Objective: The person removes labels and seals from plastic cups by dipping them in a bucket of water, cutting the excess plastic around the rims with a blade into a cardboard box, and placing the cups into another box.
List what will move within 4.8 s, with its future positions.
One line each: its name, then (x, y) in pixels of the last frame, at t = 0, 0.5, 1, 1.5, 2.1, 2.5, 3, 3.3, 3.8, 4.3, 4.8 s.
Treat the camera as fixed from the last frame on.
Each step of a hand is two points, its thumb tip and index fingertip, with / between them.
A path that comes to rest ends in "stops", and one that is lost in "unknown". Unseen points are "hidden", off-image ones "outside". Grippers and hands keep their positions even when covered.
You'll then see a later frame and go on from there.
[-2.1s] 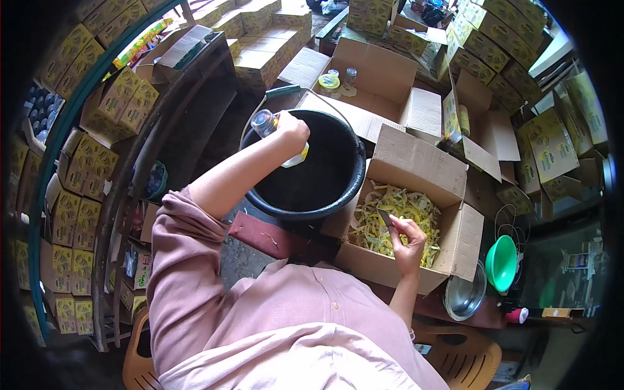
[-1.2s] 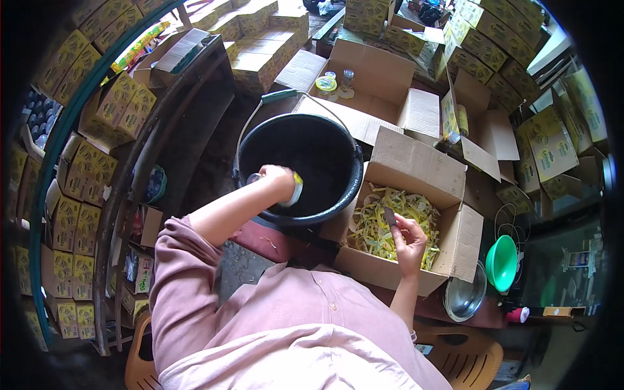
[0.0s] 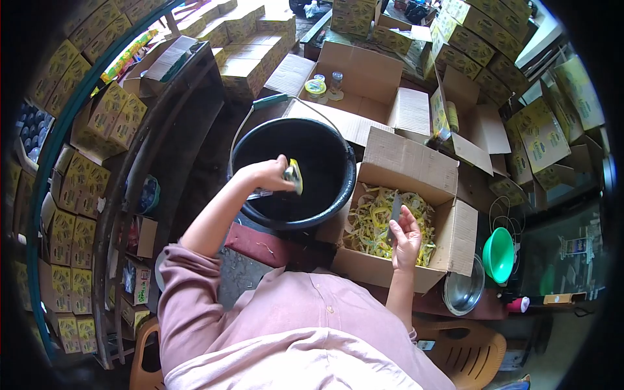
clear plastic cup with yellow rim: (280, 183) (315, 176) (310, 174) (310, 176) (313, 176) (314, 180) (313, 197) (308, 198) (321, 171) (327, 176) (328, 192)
small metal blade: (396, 208) (350, 170) (329, 167) (329, 166) (339, 162) (346, 158) (351, 155) (351, 156) (362, 145) (365, 148) (364, 151)
yellow printed film lid: (295, 176) (319, 170) (313, 169) (313, 170) (318, 169) (319, 169) (326, 177) (322, 176) (328, 158) (334, 165) (339, 177)
left hand: (294, 188)/(282, 166) (322, 189)/(314, 158) (318, 188)/(304, 158) (320, 187)/(303, 161) (320, 192)/(316, 160) (319, 199)/(325, 174) (315, 212)/(333, 193) (299, 203)/(328, 205) (333, 187)/(324, 149) (335, 189)/(333, 161) (334, 215)/(344, 197)
right hand: (392, 222)/(401, 207) (368, 184)/(363, 172) (347, 177)/(338, 168) (340, 173)/(333, 154) (341, 167)/(337, 148) (342, 168)/(339, 149) (343, 174)/(338, 154) (338, 179)/(333, 164) (346, 167)/(339, 152) (353, 166)/(349, 141) (351, 171)/(349, 149)

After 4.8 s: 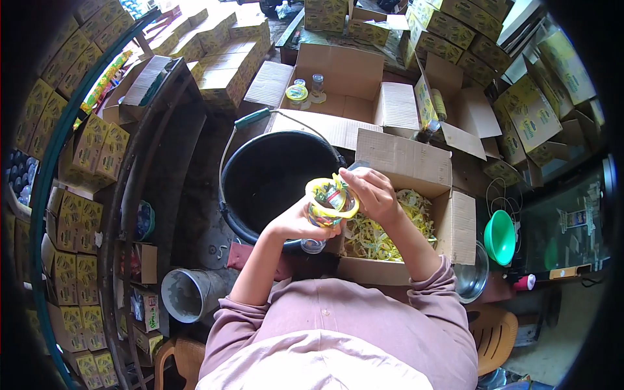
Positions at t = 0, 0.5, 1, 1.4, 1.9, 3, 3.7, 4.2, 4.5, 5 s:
clear plastic cup with yellow rim: (325, 213) (323, 226) (331, 215) (326, 195) (327, 203) (329, 225) (308, 192) (296, 185) stops
small metal blade: (357, 167) (349, 170) (364, 165) (365, 156) (365, 165) (352, 174) (403, 231) (407, 224) (409, 220) (402, 224)
yellow printed film lid: (333, 196) (333, 205) (347, 186) (340, 176) (343, 184) (339, 195) (401, 226) (408, 215) (409, 208) (417, 202)
left hand: (333, 235)/(341, 215) (305, 239)/(344, 231) (320, 224)/(358, 217) (338, 216)/(330, 179) (335, 227)/(340, 189) (314, 255)/(358, 238) (319, 205)/(306, 174) (310, 194)/(293, 172) (309, 193)/(292, 172) (311, 194)/(297, 176)
right hand: (346, 188)/(341, 168) (340, 198)/(334, 180) (354, 192)/(351, 181) (352, 182)/(342, 167) (352, 188)/(347, 177) (344, 201)/(345, 193) (418, 236)/(415, 204) (406, 233)/(416, 204) (406, 230)/(419, 200) (403, 234)/(421, 195)

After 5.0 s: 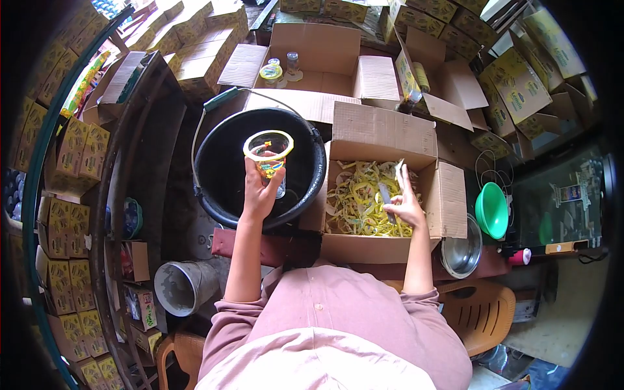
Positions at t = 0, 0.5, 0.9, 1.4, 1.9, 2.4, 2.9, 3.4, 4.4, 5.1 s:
clear plastic cup with yellow rim: (270, 158) (278, 163) (294, 167) (327, 185) (374, 200) (389, 201) (393, 205) (391, 201) (394, 198) (400, 200)
small metal blade: (385, 197) (382, 168) (337, 164) (369, 189) (412, 198) (424, 206) (422, 199) (419, 185) (421, 191) (425, 189)
left hand: (282, 168)/(267, 151) (296, 180)/(266, 146) (319, 179)/(278, 151) (349, 202)/(314, 170) (392, 221)/(356, 180) (407, 221)/(375, 189) (412, 221)/(378, 195) (404, 222)/(375, 187) (410, 218)/(380, 182) (413, 222)/(388, 184)
right hand: (388, 207)/(404, 165) (381, 176)/(383, 167) (336, 175)/(340, 163) (365, 200)/(373, 189) (407, 208)/(416, 198) (418, 212)/(429, 207) (413, 210)/(424, 203) (416, 197)/(425, 189) (415, 202)/(424, 193) (420, 198)/(428, 189)

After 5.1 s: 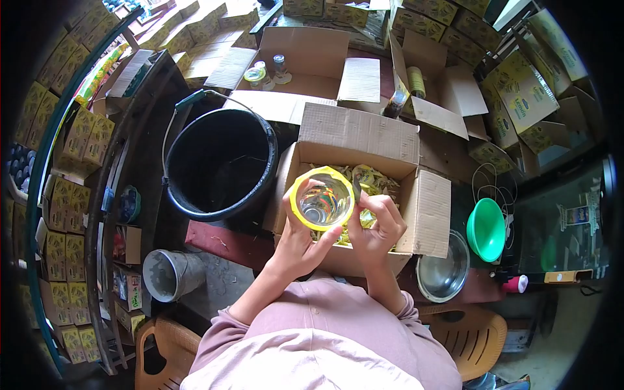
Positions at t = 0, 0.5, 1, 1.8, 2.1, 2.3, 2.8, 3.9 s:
clear plastic cup with yellow rim: (321, 201) (323, 207) (318, 198) (326, 207) (324, 207) (323, 207) (333, 213) (333, 197)
left hand: (339, 228)/(305, 182) (332, 237)/(317, 183) (330, 228)/(306, 174) (338, 238)/(318, 183) (341, 232)/(322, 181) (337, 230)/(323, 183) (346, 239)/(340, 191) (341, 225)/(328, 179)
right hand: (352, 202)/(357, 191) (358, 204)/(360, 195) (354, 209)/(362, 199) (355, 206)/(363, 191) (357, 206)/(362, 194) (357, 207)/(360, 193) (361, 204)/(365, 188) (364, 202)/(372, 185)

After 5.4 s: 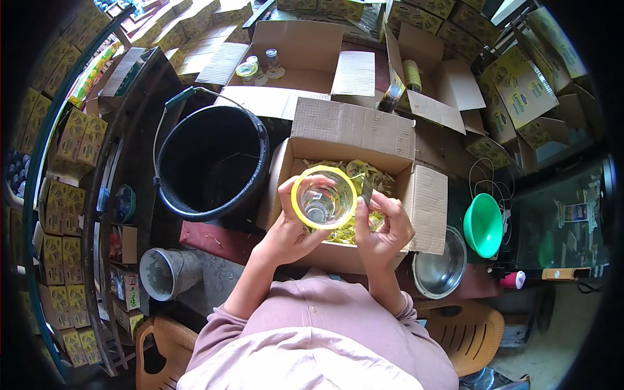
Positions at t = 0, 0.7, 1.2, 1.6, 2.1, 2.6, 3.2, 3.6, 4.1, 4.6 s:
clear plastic cup with yellow rim: (323, 199) (331, 207) (323, 203) (323, 204) (325, 203) (326, 204) (325, 205) (328, 212) stops
small metal blade: (367, 190) (364, 189) (365, 202) (360, 204) (357, 198) (363, 194) (362, 198) stops
left hand: (329, 226)/(309, 180) (335, 233)/(326, 186) (339, 230)/(316, 181) (335, 229)/(309, 181) (333, 231)/(310, 182) (336, 231)/(320, 179) (332, 232)/(321, 181) (330, 240)/(329, 188) (345, 239)/(326, 186) (339, 238)/(327, 186)
right hand: (361, 203)/(370, 193) (357, 204)/(368, 193) (362, 212)/(371, 203) (358, 214)/(365, 205) (357, 209)/(362, 196) (358, 207)/(366, 194) (356, 212)/(366, 201) (359, 211)/(367, 198) (359, 215)/(370, 201) (359, 216)/(368, 203)

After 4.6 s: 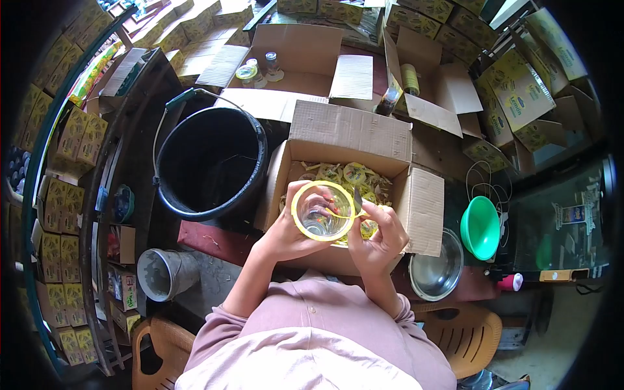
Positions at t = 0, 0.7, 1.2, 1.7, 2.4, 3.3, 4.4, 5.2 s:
clear plastic cup with yellow rim: (322, 212) (318, 205) (318, 198) (326, 210) (319, 200) (328, 207) (323, 202) (328, 207)
small metal blade: (357, 200) (354, 198) (352, 203) (360, 194) (381, 200) (363, 193) (365, 202) (364, 194)
left hand: (335, 238)/(323, 186) (331, 232)/(320, 185) (338, 226)/(318, 176) (337, 236)/(333, 190) (327, 224)/(317, 176) (338, 233)/(328, 183) (338, 229)/(325, 175) (337, 234)/(332, 190)
right hand: (355, 216)/(363, 203) (355, 211)/(360, 196) (352, 211)/(358, 200) (360, 211)/(366, 195) (375, 210)/(394, 193) (358, 208)/(369, 193) stops

